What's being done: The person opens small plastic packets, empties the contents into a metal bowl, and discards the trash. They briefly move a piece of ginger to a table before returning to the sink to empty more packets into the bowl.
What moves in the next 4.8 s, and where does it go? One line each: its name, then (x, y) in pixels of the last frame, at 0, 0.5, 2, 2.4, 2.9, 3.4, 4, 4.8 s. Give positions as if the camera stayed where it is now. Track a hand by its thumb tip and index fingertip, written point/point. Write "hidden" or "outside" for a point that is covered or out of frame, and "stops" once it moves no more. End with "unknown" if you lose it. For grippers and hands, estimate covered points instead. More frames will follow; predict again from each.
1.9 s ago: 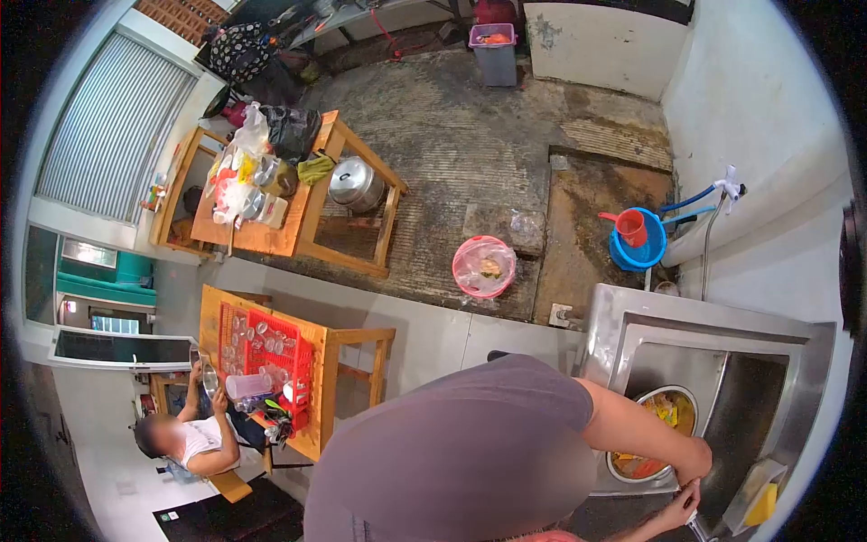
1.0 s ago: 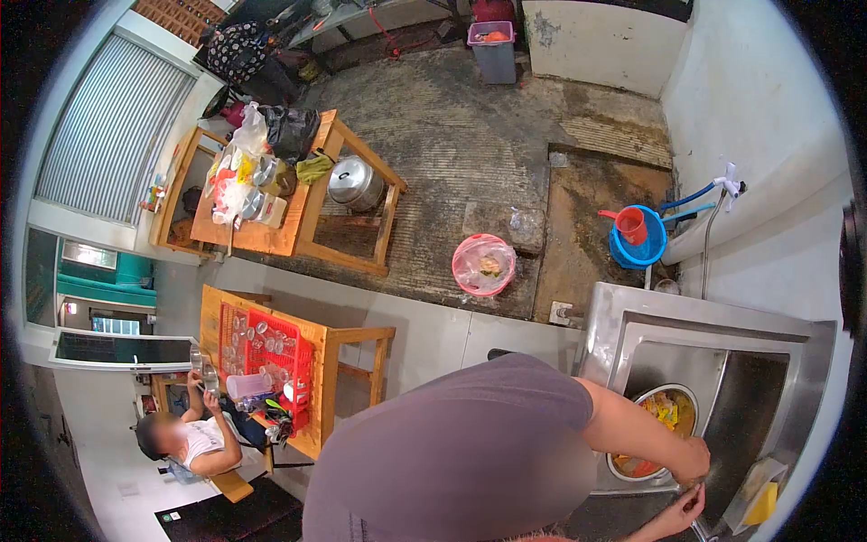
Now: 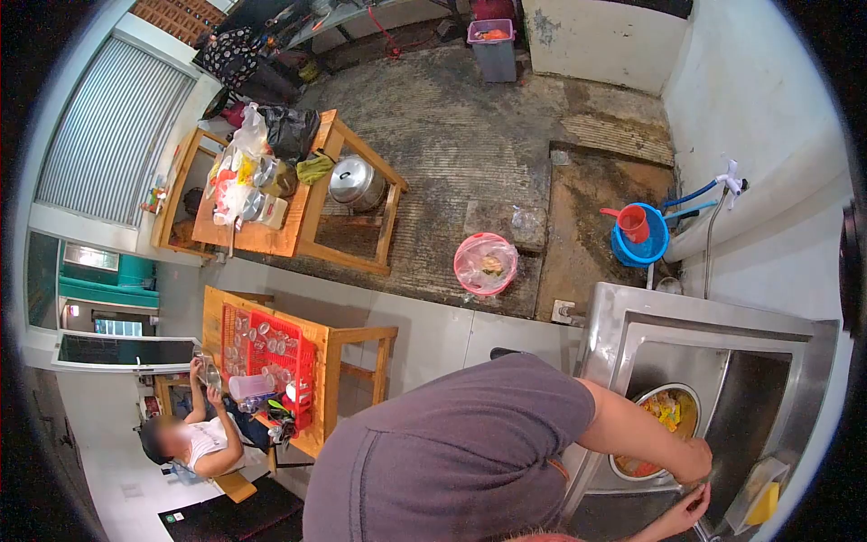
small clear plastic packet: (699, 486) (697, 485) (691, 503) (692, 458) (443, 256) (454, 258) hidden hidden
left hand: (680, 476)/(684, 469) (679, 479)/(685, 470) (692, 499)/(696, 489) (688, 445)/(687, 432) (446, 267)/(444, 269) (447, 259)/(443, 263) (480, 250)/(485, 259) (702, 452)/(712, 450)
right hand: (705, 483)/(708, 484) (702, 484)/(706, 485) (691, 505)/(694, 503) (683, 509)/(696, 493) (640, 455)/(647, 442) (620, 448)/(630, 436) (606, 443)/(624, 426) (681, 512)/(687, 506)

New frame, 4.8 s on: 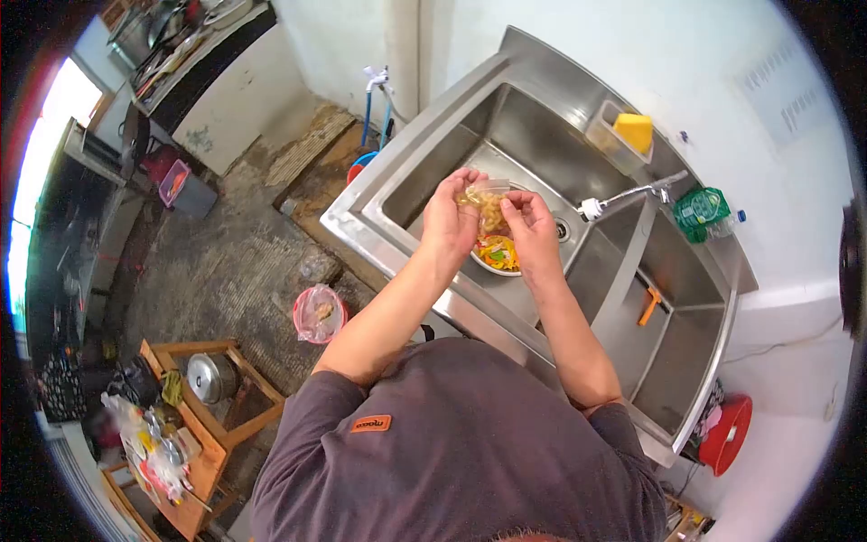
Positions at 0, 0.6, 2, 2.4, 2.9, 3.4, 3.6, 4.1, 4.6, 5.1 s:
small clear plastic packet: (488, 206) (521, 209) (529, 219) (527, 205) (531, 223) stops
small clear plastic packet: hidden hidden hidden (489, 223) (434, 280) (382, 333) (376, 338) (378, 342) (380, 346) (382, 350)
left hand: (459, 176)/(468, 168) (517, 201)/(515, 203) (525, 210)/(515, 221) (512, 188)/(510, 204) (449, 233)/(448, 253) (386, 284)/(390, 302) (373, 291)/(380, 310) (362, 301)/(369, 319) (369, 306)/(376, 324) (378, 307)/(384, 325)
right hand: (506, 200)/(508, 196) (534, 206)/(534, 205) (540, 219)/(536, 211) (534, 217)/(531, 205) (534, 211)/(538, 214) (532, 203)/(531, 201) (534, 200)/(535, 199) (531, 197)/(535, 201) (534, 194)/(539, 201) (535, 203)/(536, 207)

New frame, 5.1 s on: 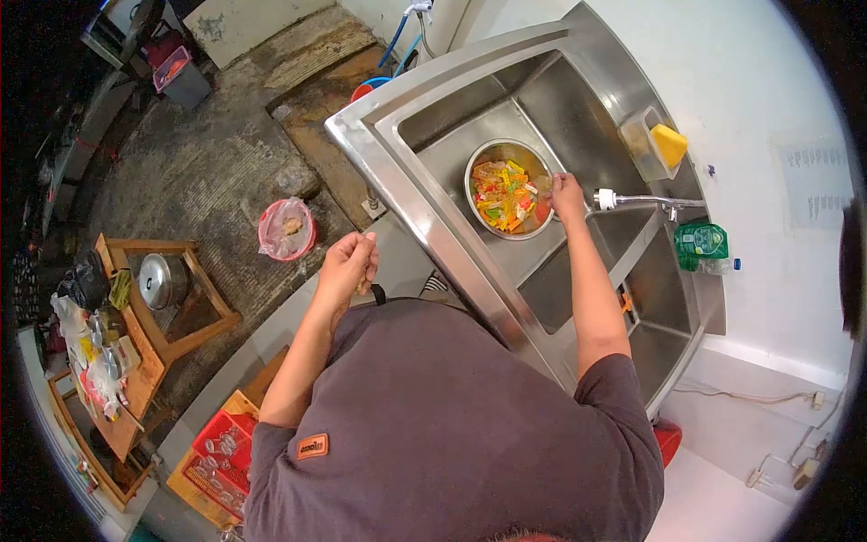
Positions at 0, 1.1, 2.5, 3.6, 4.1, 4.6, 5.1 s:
small clear plastic packet: (363, 285) (384, 285) (320, 258) (336, 271) (335, 275) (330, 275) (325, 270)
left hand: (372, 234)/(373, 256) (392, 236)/(393, 256) (334, 209)/(334, 230) (345, 220)/(345, 242) (339, 225)/(343, 247) (334, 223)/(337, 244) (327, 219)/(332, 240)
right hand: (555, 174)/(554, 178) (546, 184)/(547, 179) (555, 195)/(563, 181) (551, 184)/(556, 189) (544, 188)/(550, 186) (538, 187)/(538, 190) (542, 186)/(548, 185)

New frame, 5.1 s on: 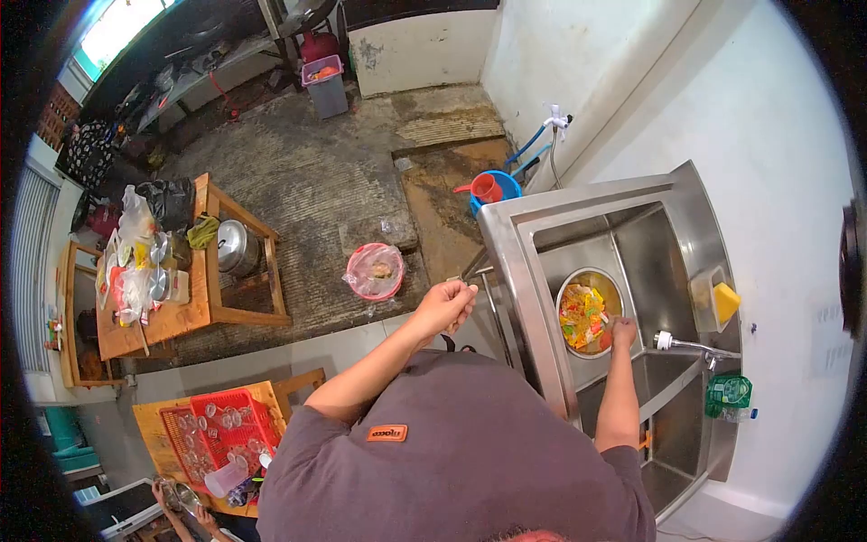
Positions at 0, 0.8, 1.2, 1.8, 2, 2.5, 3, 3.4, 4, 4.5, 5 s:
small clear plastic packet: (608, 327) (611, 324) (620, 312) (543, 288) (492, 280) (349, 274) hidden hidden hidden hidden hidden
small clear plastic packet: (455, 324) hidden hidden hidden hidden hidden hidden hidden (508, 242) (606, 292) (624, 333)
left hand: (475, 286)/(470, 304) (488, 288)/(480, 307) (494, 290)/(487, 308) (516, 297)/(511, 290) (480, 283)/(478, 284) (371, 275)/(370, 281) (359, 260)/(359, 266) (355, 250)/(360, 252) (501, 230)/(509, 209) (611, 272)/(610, 272) (626, 326)/(623, 325)
right hand: (616, 317)/(621, 318) (618, 316)/(617, 322) (619, 310)/(617, 310) (550, 290)/(556, 286) (515, 289)/(515, 281) (530, 293)/(525, 293) (534, 299)/(530, 299) (535, 296)/(530, 296) (531, 265)/(536, 254) (611, 304)/(614, 302) (630, 338)/(628, 335)

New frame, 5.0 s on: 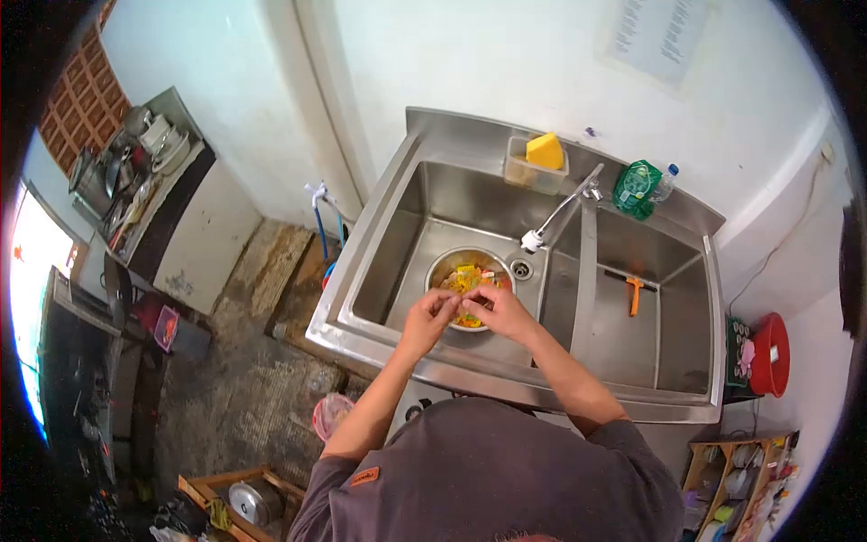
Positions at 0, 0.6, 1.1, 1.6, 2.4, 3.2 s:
small clear plastic packet: (461, 304) (472, 290) (473, 297) stops
left hand: (455, 299)/(454, 299) (473, 289)/(473, 294) (471, 295)/(468, 301) stops

